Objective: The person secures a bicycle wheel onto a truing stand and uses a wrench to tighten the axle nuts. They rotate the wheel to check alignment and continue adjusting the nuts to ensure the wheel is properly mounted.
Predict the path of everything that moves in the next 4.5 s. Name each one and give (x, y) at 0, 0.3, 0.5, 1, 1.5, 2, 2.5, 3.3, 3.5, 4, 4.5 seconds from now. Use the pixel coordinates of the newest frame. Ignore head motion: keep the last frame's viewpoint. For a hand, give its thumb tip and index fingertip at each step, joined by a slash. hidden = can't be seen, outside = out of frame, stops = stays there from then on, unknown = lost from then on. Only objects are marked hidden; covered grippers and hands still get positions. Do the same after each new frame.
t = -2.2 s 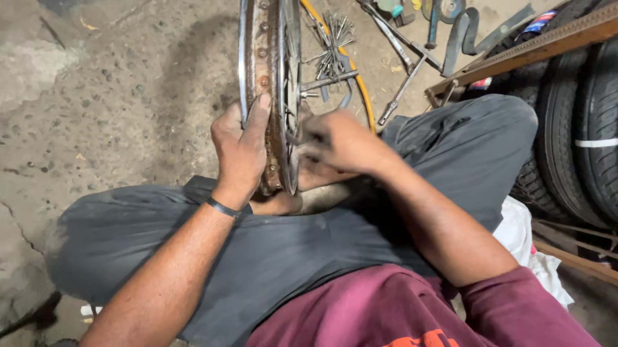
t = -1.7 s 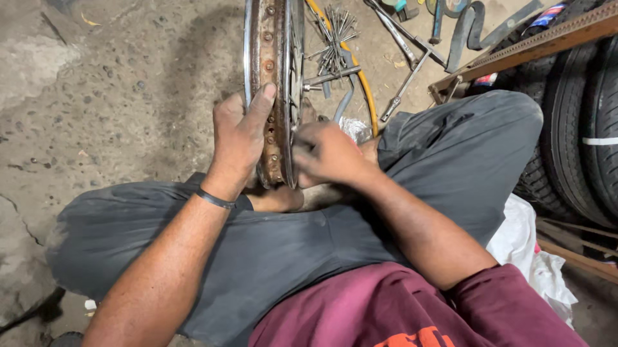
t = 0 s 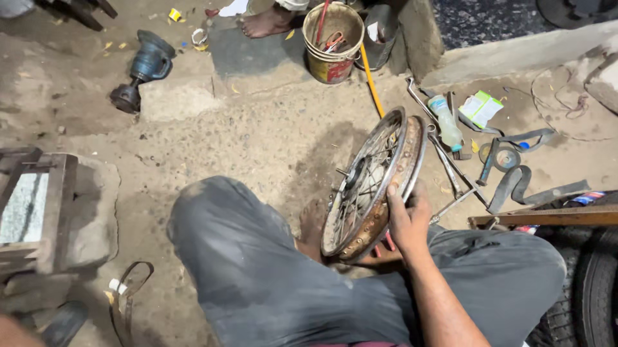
spoked wheel with rusty rim: (375, 185) (369, 183) (372, 182) (383, 178) (389, 178) (368, 153) (374, 150) (377, 142) (378, 147) (409, 141) (424, 157)
metal truing stand: (34, 207) (78, 184) (197, 124) (268, 134) (279, 136) (275, 132) (277, 146) (270, 141) (270, 145) (306, 140) (306, 140)
right hand: (392, 187)/(396, 179) (381, 182)/(386, 175) (387, 184)/(393, 175) (417, 189)/(423, 174) (434, 175)/(435, 169) (381, 142)/(403, 134) (389, 124)/(398, 128) (374, 155)/(394, 138) (383, 147)/(396, 135) (382, 205)/(385, 177) (455, 242)/(460, 248)

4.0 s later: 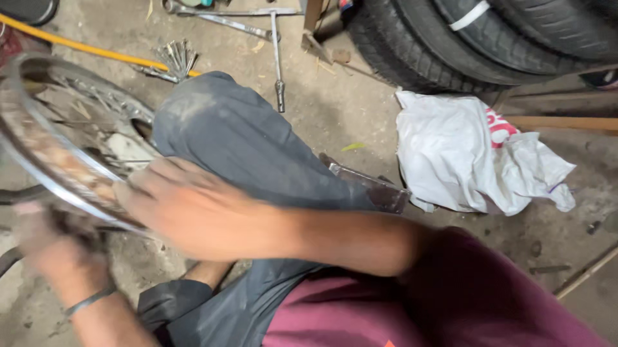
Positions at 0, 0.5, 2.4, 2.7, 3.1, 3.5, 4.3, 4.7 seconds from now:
spoked wheel with rusty rim: (82, 140) (130, 121) (149, 149) (141, 150) (131, 167) (129, 157) (190, 109) (161, 147)
metal truing stand: (24, 207) (24, 207) (24, 207) (24, 207) (24, 207) (24, 207) (111, 208) (123, 212)
left hand: (51, 199)/(53, 180) (152, 158)/(138, 147) (181, 130)/(167, 133) (168, 139)/(156, 141) (144, 167)/(131, 163) (151, 145)/(138, 145) (156, 190)/(151, 187) (183, 170)/(187, 170)
right hand: (162, 221)/(131, 191) (320, 75)/(328, 74) outside outside (312, 65)/(314, 67) (299, 70)/(303, 72) (210, 81)/(195, 16) (174, 126)/(128, 73)

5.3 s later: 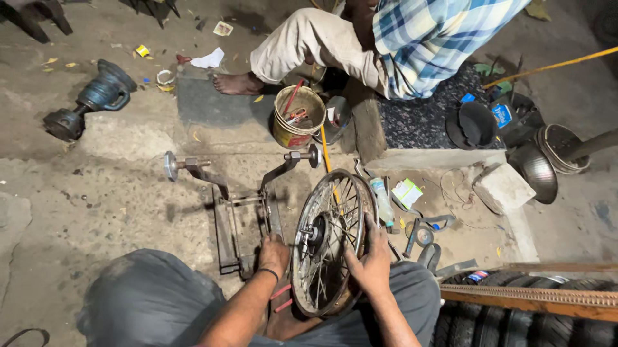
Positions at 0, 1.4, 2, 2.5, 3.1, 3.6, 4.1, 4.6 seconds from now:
metal truing stand: (243, 217) (248, 226) (247, 216) (245, 220) (243, 218) (244, 218) (246, 212) (249, 228)
left hand: (283, 248)/(280, 244) (232, 253)/(234, 246) (278, 252)/(277, 253) (276, 253)/(274, 254) (272, 250)/(272, 251) (275, 254)/(266, 246) (277, 272)/(267, 255) (274, 294)/(270, 280)
right hand: (346, 246)/(369, 214) (352, 231)/(372, 203) (350, 241)/(370, 211) (330, 249)/(358, 218) (329, 250)/(358, 219) (329, 242)/(357, 212) (325, 235)/(354, 203) (343, 235)/(345, 227)

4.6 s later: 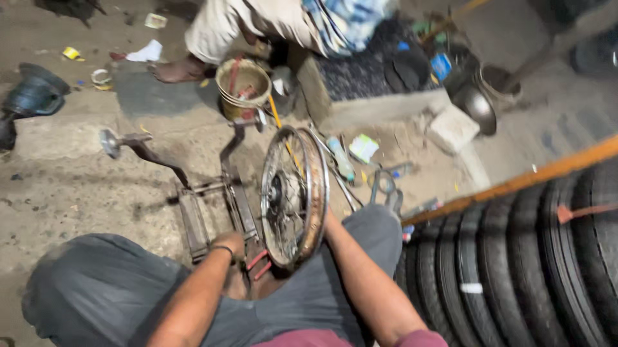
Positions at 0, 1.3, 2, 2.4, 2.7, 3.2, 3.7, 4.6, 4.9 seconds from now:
spoked wheel with rusty rim: (293, 196) (367, 148) (216, 122) (211, 121) (220, 126) (209, 125) (189, 107) (172, 103) (172, 102)
metal truing stand: (212, 204) (195, 229) (226, 182) stops
left hand: (246, 258)/(241, 248) (150, 129)/(136, 117) (114, 126)/(129, 143) (119, 141)/(128, 142) (118, 135)/(127, 139) (122, 110)/(133, 116) (195, 121)/(192, 122) (158, 112)/(158, 131) (159, 110)/(157, 132)
right hand: (303, 190)/(305, 185) (376, 188)/(366, 175) (207, 122)/(206, 123) (203, 118)/(203, 119) (207, 115)/(194, 135) (193, 125)/(186, 130) (196, 131)/(198, 121) (260, 129)/(252, 109) (258, 131)/(252, 112)

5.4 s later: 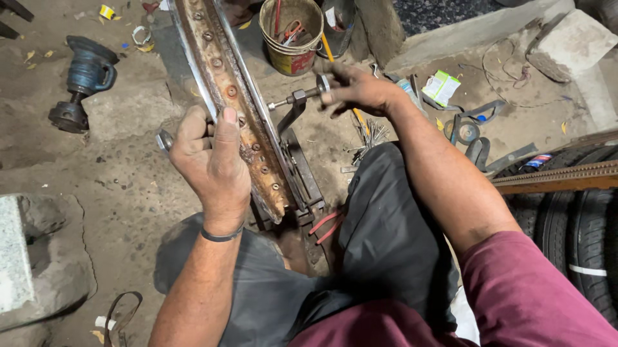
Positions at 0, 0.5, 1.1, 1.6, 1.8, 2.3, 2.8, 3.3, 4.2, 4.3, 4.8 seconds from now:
spoked wheel with rusty rim: (235, 104) (235, 104) (269, 113) stops
left hand: (228, 111)/(224, 141) (228, 113)/(224, 142) (178, 92)/(174, 100) (213, 91)/(204, 89) (193, 95)/(202, 102) (215, 89)/(201, 95) (213, 97)/(203, 98) (187, 97)/(185, 101) (213, 95)/(199, 95) (212, 91)/(199, 94) (209, 87)/(200, 88)
right hand: (325, 91)/(317, 66) (326, 84)/(317, 67) (304, 82)/(301, 74) (331, 95)/(339, 99) (332, 93)/(342, 90) (335, 87)/(342, 97) (330, 103)/(341, 97) (318, 95)/(328, 101) (317, 107)/(328, 92) (318, 102)/(327, 95) (322, 104)/(334, 94)

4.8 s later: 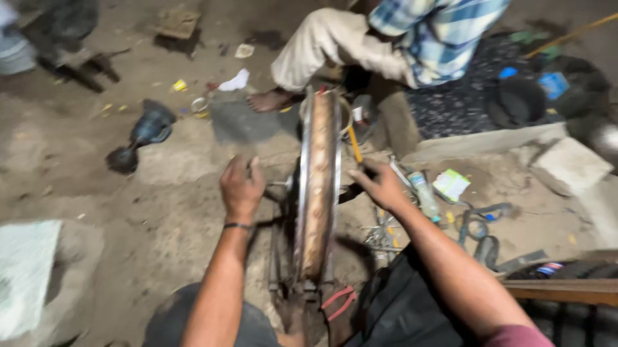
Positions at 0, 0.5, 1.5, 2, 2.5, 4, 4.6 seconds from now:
left hand: (256, 156)/(248, 156) (271, 164)/(255, 162) (264, 156)/(250, 157) (263, 158)/(250, 164) (259, 157)/(246, 168) (252, 161)/(239, 160) (249, 162)/(237, 166)
right hand: (347, 183)/(357, 177) (353, 181)/(363, 176) (351, 182)/(363, 176) (352, 180)/(360, 175) (354, 173)/(363, 177) (346, 179)/(360, 175) (349, 172)/(360, 173)

